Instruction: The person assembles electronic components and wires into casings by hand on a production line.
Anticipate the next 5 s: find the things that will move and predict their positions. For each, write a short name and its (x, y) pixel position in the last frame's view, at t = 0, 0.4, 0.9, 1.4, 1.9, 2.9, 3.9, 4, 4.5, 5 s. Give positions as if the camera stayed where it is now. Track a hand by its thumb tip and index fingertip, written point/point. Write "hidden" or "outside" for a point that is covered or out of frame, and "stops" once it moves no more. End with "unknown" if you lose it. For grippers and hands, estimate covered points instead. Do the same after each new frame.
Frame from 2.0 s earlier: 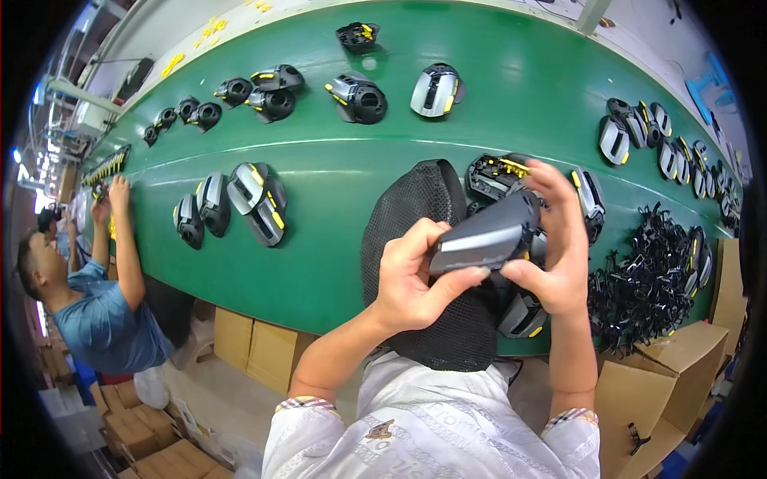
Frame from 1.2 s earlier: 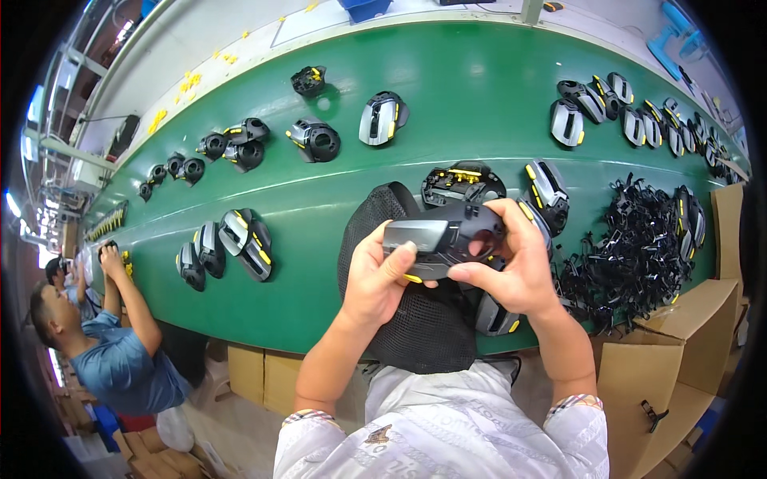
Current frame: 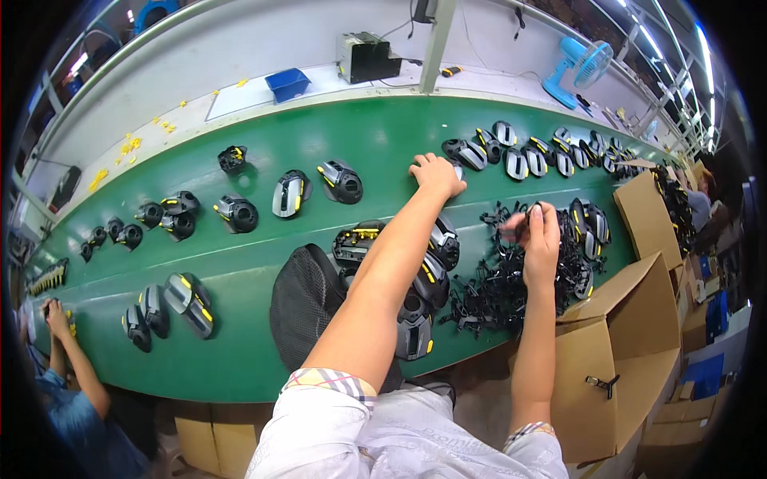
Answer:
black and silver mouse shell: (454, 176) (379, 228) (333, 247) (354, 261) (363, 274) (377, 290) (388, 284) (390, 287) (387, 183) (367, 181)
small black plastic clip: (530, 213) (436, 236) (376, 256) (390, 264) hidden hidden hidden hidden hidden hidden
left hand: (465, 188)/(437, 162) (382, 265)/(374, 199) (340, 269)/(336, 242) (364, 293)/(356, 256) (377, 301)/(360, 274) (375, 323)/(358, 290) (371, 309)/(361, 276) (379, 319)/(371, 283) (376, 169)/(374, 164) (469, 158)/(443, 128)
right hand: (538, 207)/(528, 205) (449, 245)/(437, 231) (375, 262)/(379, 226) (377, 276)/(378, 243) (378, 290)/(383, 230) (400, 313)/(390, 248) (406, 299)/(403, 249) (410, 292)/(412, 261) (524, 213)/(523, 204) (488, 224)/(486, 217)

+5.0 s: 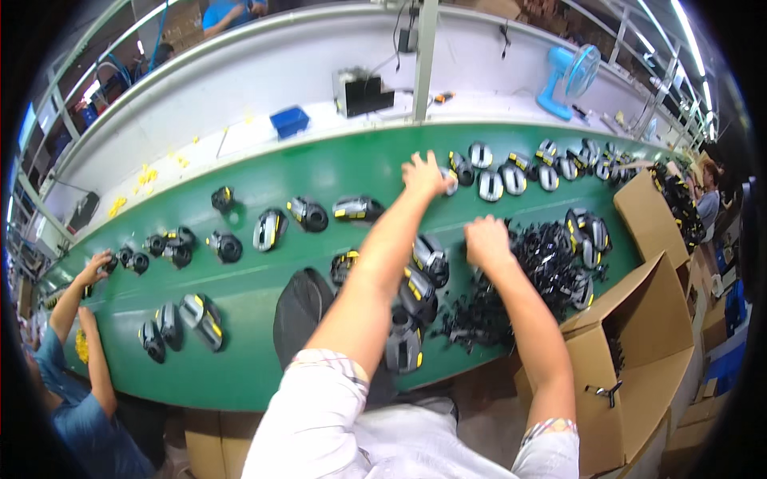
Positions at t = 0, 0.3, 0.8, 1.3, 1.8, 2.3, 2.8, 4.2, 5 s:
black and silver mouse shell: (443, 181) (431, 189) (439, 178) (334, 280) (334, 288) (346, 291) (345, 294) (369, 306) (367, 299)
small black plastic clip: hidden hidden (487, 247) (376, 268) (369, 282) (382, 289) (377, 292) hidden hidden
left hand: (456, 181)/(429, 154) (426, 203)/(437, 191) (435, 201)/(418, 168) (345, 306)/(334, 254) (341, 308)/(334, 269) (352, 313)/(347, 273) (361, 314)/(346, 279) (368, 330)/(359, 305) (345, 308)/(353, 291)
right hand: (477, 244)/(475, 237) (465, 246)/(462, 238) (493, 257)/(505, 238) (376, 282)/(373, 253) (365, 294)/(368, 268) (381, 301)/(383, 273) (375, 306)/(375, 275) (388, 319)/(392, 284) (387, 317)/(381, 266)

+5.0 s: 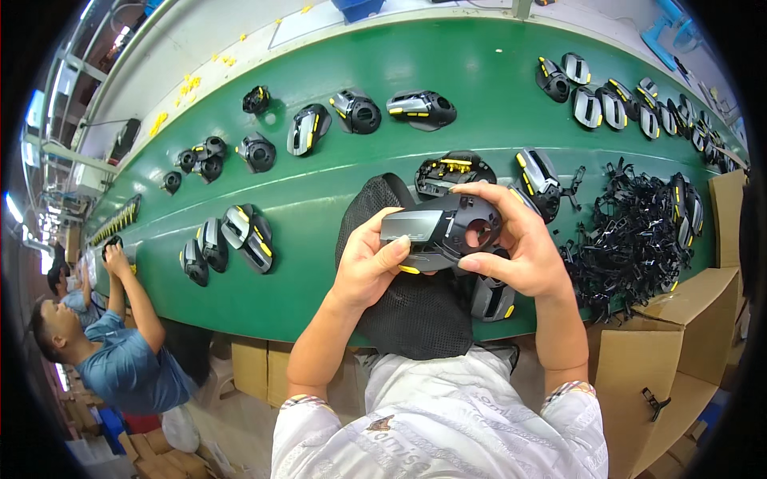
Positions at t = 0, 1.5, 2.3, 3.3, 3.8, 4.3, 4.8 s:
black and silver mouse shell: (439, 232) (488, 100) (363, 91) stops
black and silver mouse shell: (552, 79) (552, 79) (552, 79) (497, 105) (403, 183) (416, 186) (419, 205)
small black plastic clip: hidden hidden (597, 204) (544, 254) (441, 193) (465, 168) (446, 204)
left hand: (408, 241)/(420, 215) (468, 76)/(490, 85) (466, 56)/(449, 47) (497, 97)/(484, 93) (368, 186)/(375, 158) (364, 192)/(391, 178) (371, 214)/(399, 195)
right hand: (463, 262)/(464, 188) (578, 187)/(584, 161) (610, 187)/(611, 172) (549, 254)/(554, 225) (448, 198)/(454, 181) (474, 166)/(490, 132) (426, 217)/(440, 179)

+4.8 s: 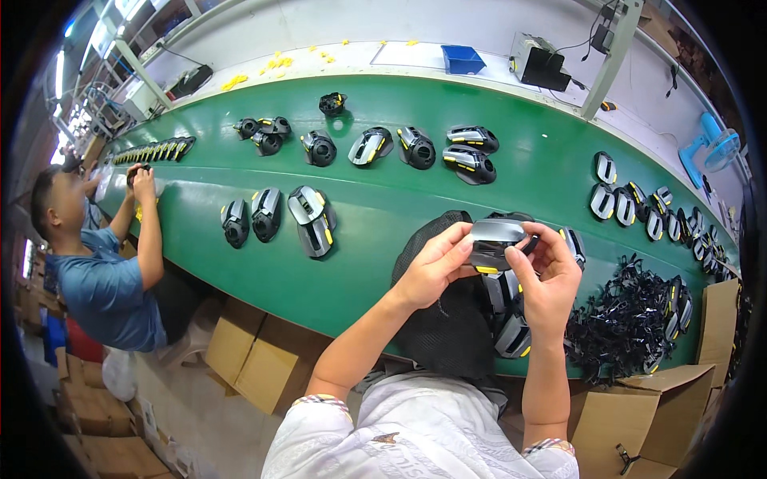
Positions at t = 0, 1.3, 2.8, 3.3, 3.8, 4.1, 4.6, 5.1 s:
black and silver mouse shell: (496, 243) (514, 252) (492, 278) (481, 158) stops
black and silver mouse shell: (602, 201) (602, 201) (602, 201) (602, 201) (583, 189) (587, 180) (502, 250) (471, 249)
small black plastic clip: hidden hidden hidden hidden (632, 264) (655, 270) (554, 253) hidden
left hand: (469, 236)/(488, 230) (512, 272)/(501, 248) (483, 266)/(488, 251) (484, 136)/(470, 118) (599, 214)/(570, 181) (581, 201)/(580, 160) (504, 258)/(509, 223) (491, 242)/(505, 235)
right hand: (512, 251)/(527, 227) (532, 260)/(540, 255) (508, 306)/(538, 259) (621, 292)/(625, 286) (633, 271)/(640, 269) (661, 262)/(661, 266) (546, 262)/(543, 212) (492, 257)/(464, 202)

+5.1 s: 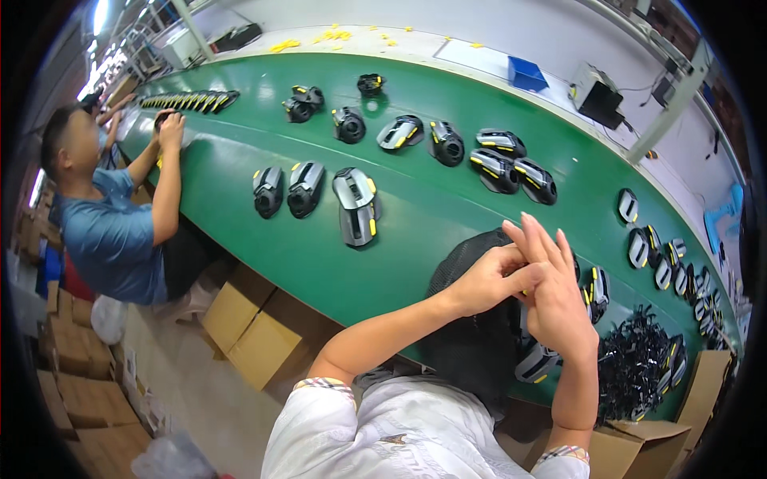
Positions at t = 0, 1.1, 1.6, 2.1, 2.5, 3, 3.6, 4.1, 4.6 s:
black and silver mouse shell: (518, 271) (567, 262) (570, 272) (584, 292) (589, 295) (588, 277) (596, 285) (599, 284) (599, 293)
small black plastic clip: hidden (575, 276) (569, 295) (572, 295) (575, 294) (578, 294) (578, 295) (577, 293) (574, 307)
left hand: (542, 270)/(552, 263) (535, 273)/(541, 238) (542, 291)/(538, 261) (543, 317)/(548, 283) (548, 307)/(551, 283) (545, 298)/(545, 271) (548, 286)/(543, 263) (542, 267)/(543, 253) (553, 291)/(551, 264)
right hand: (536, 283)/(527, 224) (569, 281)/(574, 262) (562, 299)/(581, 283) (566, 320)/(591, 275) (566, 319)/(597, 282) (559, 301)/(583, 285) (572, 295)/(591, 287) (573, 299)/(590, 288) (573, 316)/(585, 310)

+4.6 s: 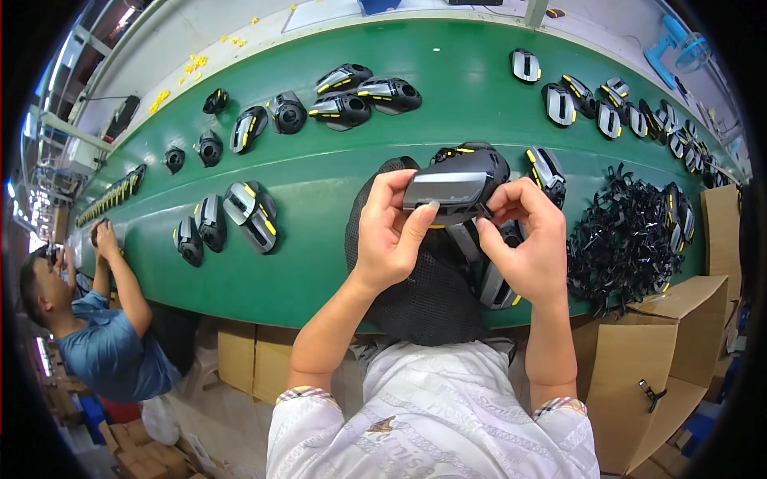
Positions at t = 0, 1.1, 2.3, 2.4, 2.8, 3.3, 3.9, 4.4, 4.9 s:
black and silver mouse shell: (455, 186) (414, 181) (450, 213) (455, 214) (477, 208) (510, 211) (373, 214) (377, 219) (398, 236)
small black plastic clip: (484, 211) hidden hidden hidden hidden hidden (404, 196) (413, 220) (436, 234)
left hand: (435, 206)/(421, 175) (368, 201)/(369, 181) (443, 226)/(417, 229) (452, 234)/(425, 232) (469, 250)/(446, 229) (476, 233)/(457, 228) (335, 219)/(369, 209) (378, 250)/(371, 230) (387, 261)/(384, 241)
right hand: (489, 222)/(501, 209) (429, 213)/(456, 207) (473, 208)/(493, 213) (481, 212)/(501, 220) (511, 207)/(518, 197) (548, 207)/(557, 193) (399, 208)/(411, 175) (404, 246)/(424, 195) (417, 261)/(440, 206)

